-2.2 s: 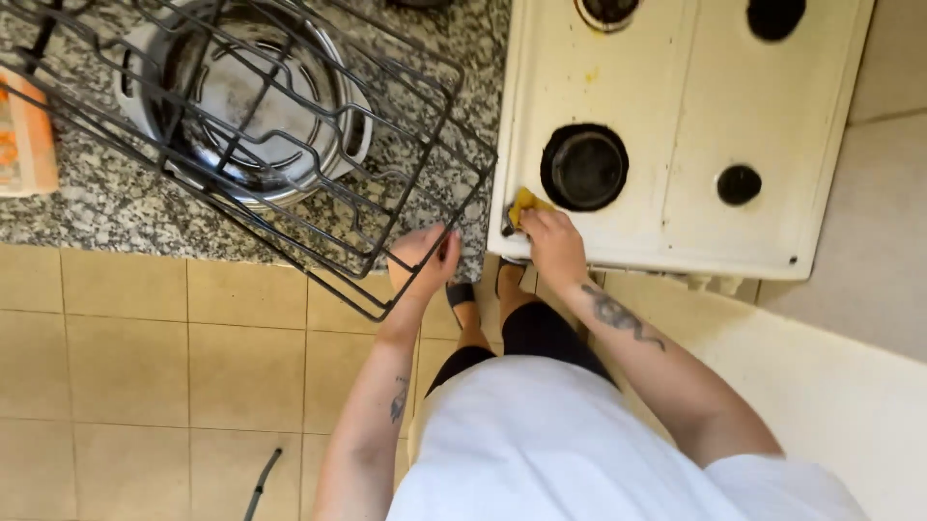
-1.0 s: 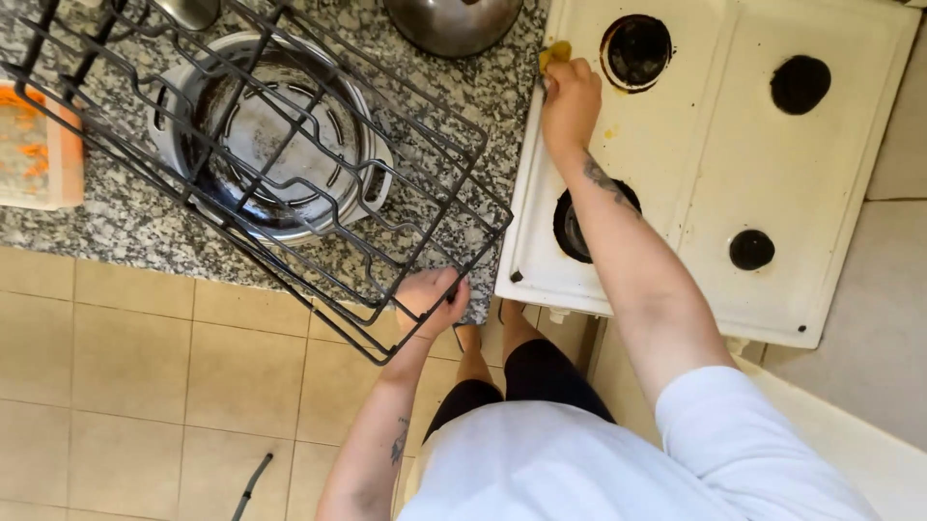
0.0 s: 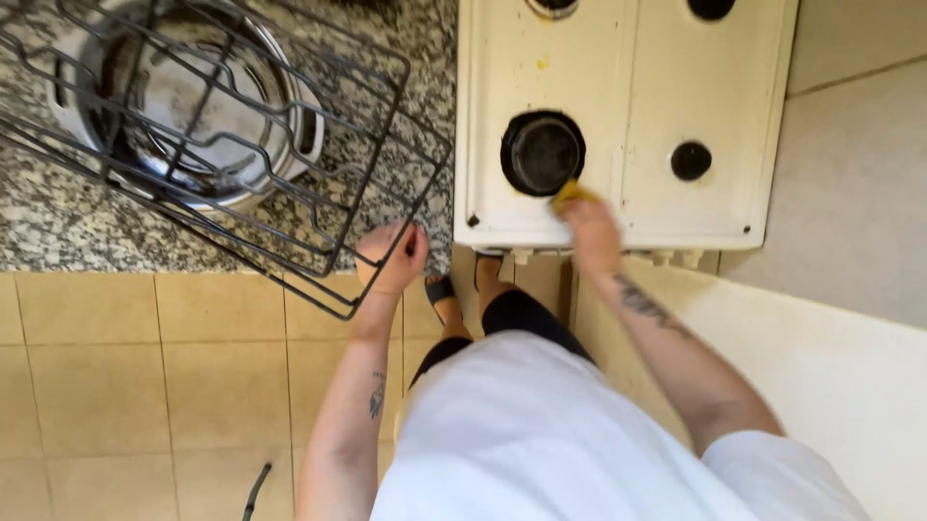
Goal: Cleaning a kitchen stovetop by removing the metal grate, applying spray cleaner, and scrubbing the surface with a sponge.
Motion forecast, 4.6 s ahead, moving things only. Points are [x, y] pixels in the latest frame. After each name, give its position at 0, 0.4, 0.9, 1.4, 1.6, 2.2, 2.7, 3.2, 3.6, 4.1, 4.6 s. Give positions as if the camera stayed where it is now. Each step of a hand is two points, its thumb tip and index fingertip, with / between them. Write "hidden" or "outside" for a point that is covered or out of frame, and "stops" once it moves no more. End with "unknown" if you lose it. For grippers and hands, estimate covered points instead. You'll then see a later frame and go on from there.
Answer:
yellow sponge: [569, 197] [560, 200] [580, 213] [625, 228] [541, 224] [507, 216] [602, 138] [597, 170] [491, 62] [539, 93] [569, 73]
right hand: [565, 219]/[556, 212] [549, 223]/[538, 215] [586, 233]/[568, 221] [611, 241]/[605, 236] [539, 234]/[526, 229] [520, 243]/[500, 228] [604, 166]/[590, 158] [593, 183]/[590, 187] [502, 78]/[499, 85] [539, 97]/[536, 103] [553, 89]/[546, 99]

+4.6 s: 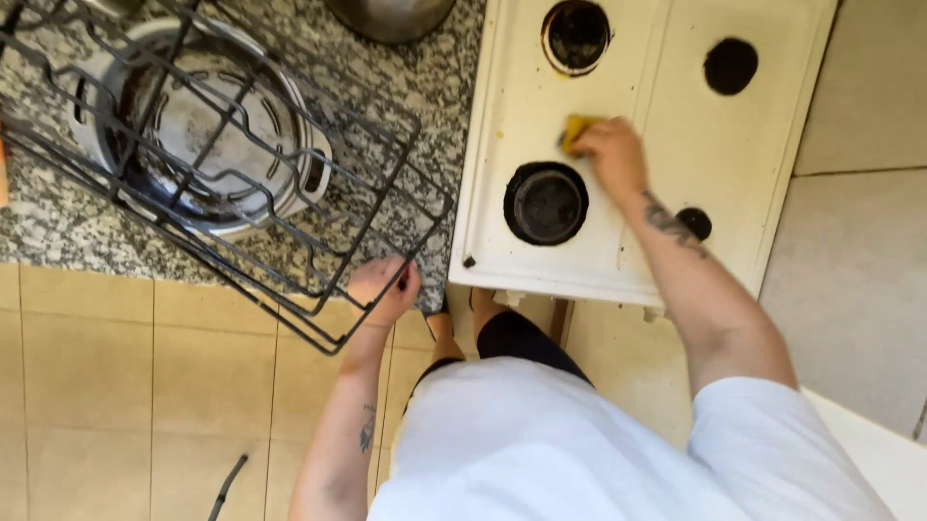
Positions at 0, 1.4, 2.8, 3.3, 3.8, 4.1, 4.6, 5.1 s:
yellow sponge: [578, 135] [575, 63] [639, 33] outside [635, 10] [512, 26] [494, 49] [497, 44]
left hand: [407, 264]/[402, 286] [404, 263]/[398, 271] [410, 255]/[400, 276] [409, 254]/[403, 273] [408, 255]/[403, 273] [410, 255]/[405, 272] [406, 249]/[404, 266] [407, 252]/[403, 263]
right hand: [561, 148]/[553, 156] [561, 80]/[568, 64] [646, 60]/[630, 49] outside [625, 41]/[616, 35] [516, 52]/[503, 24] [491, 60]/[475, 48] [498, 70]/[479, 39]

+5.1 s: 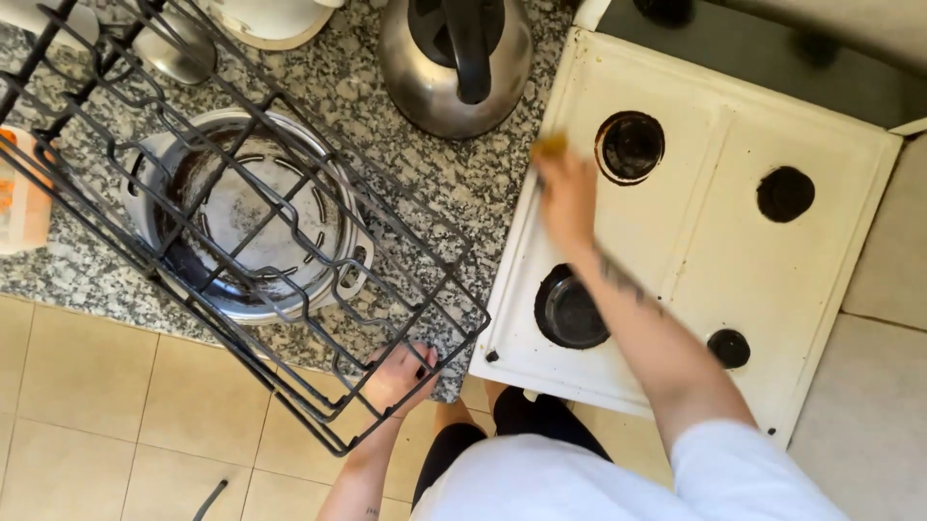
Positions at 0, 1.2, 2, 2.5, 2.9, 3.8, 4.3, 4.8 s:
yellow sponge: [549, 151] [664, 58] [672, 17] [650, 56] [834, 116] [826, 203] [826, 170] [680, 264]
right hand: [546, 173]/[531, 145] [646, 81]/[642, 60] [669, 45]/[658, 34] [651, 80]/[643, 60] [815, 134]/[798, 123] [825, 230]/[816, 207] [824, 174]/[812, 167] [683, 281]/[664, 257]

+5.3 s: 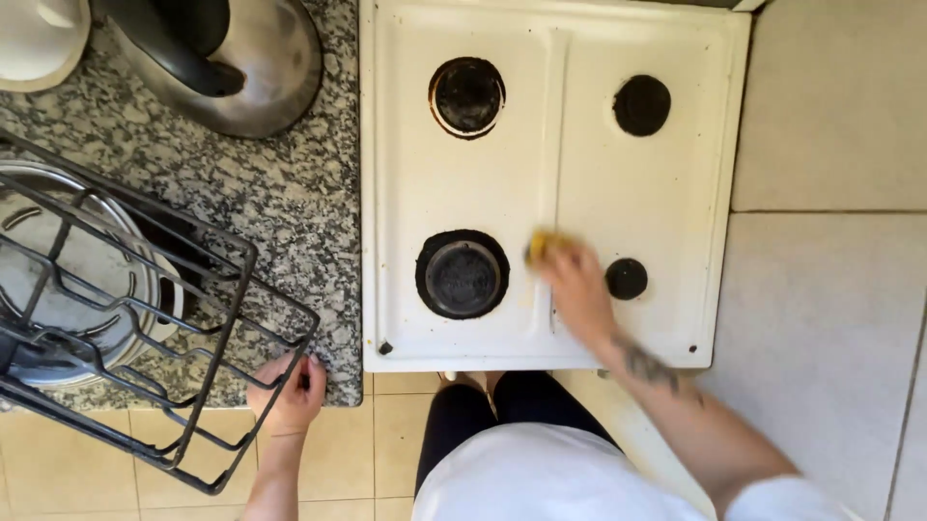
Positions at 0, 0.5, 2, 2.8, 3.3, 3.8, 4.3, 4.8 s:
yellow sponge: [546, 247] [568, 275] [627, 337] [552, 326] [517, 339] [590, 331] [614, 302] [683, 254]
right hand: [555, 266]/[534, 246] [571, 292]/[558, 281] [638, 366]/[617, 350] [565, 357]/[544, 340] [523, 368]/[505, 347] [585, 359]/[571, 333] [609, 338]/[596, 305] [673, 288]/[660, 265]

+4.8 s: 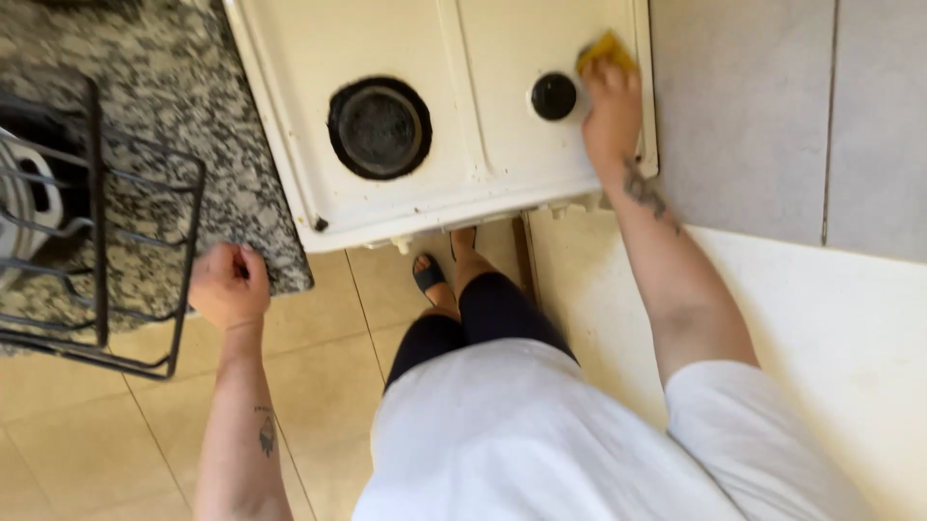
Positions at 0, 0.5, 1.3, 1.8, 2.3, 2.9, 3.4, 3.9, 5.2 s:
yellow sponge: [604, 56] [543, 153] outside outside outside outside outside outside outside
left hand: [245, 250]/[243, 268] [243, 245]/[242, 263] [233, 238]/[242, 261] [233, 237]/[240, 263] [229, 230]/[239, 257] [228, 232]/[238, 262] [223, 229]/[236, 259] [223, 231]/[235, 258] [235, 246]/[239, 260]
right hand: [602, 100]/[584, 77] [553, 185]/[533, 165] outside outside outside outside outside outside [573, 25]/[562, 25]

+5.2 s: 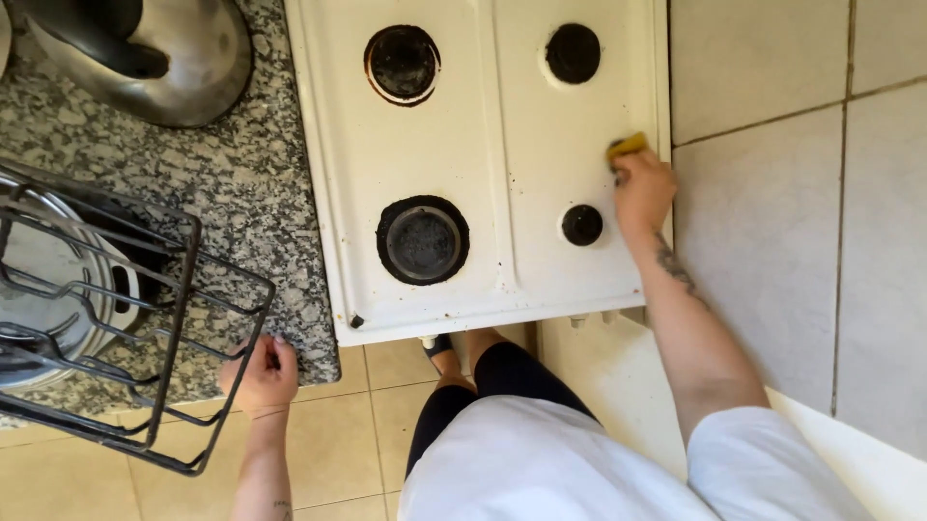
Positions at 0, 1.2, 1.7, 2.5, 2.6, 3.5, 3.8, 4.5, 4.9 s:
yellow sponge: [626, 151] [532, 230] [516, 265] [569, 185] [613, 197] [549, 213] [545, 202] [547, 282] [640, 280]
right hand: [607, 170]/[597, 168] [534, 249]/[514, 230] [514, 292]/[499, 277] [581, 197]/[569, 206] [615, 223]/[599, 222] [544, 249]/[537, 220] [540, 239]/[531, 213] [540, 303]/[532, 285] [619, 304]/[609, 287]

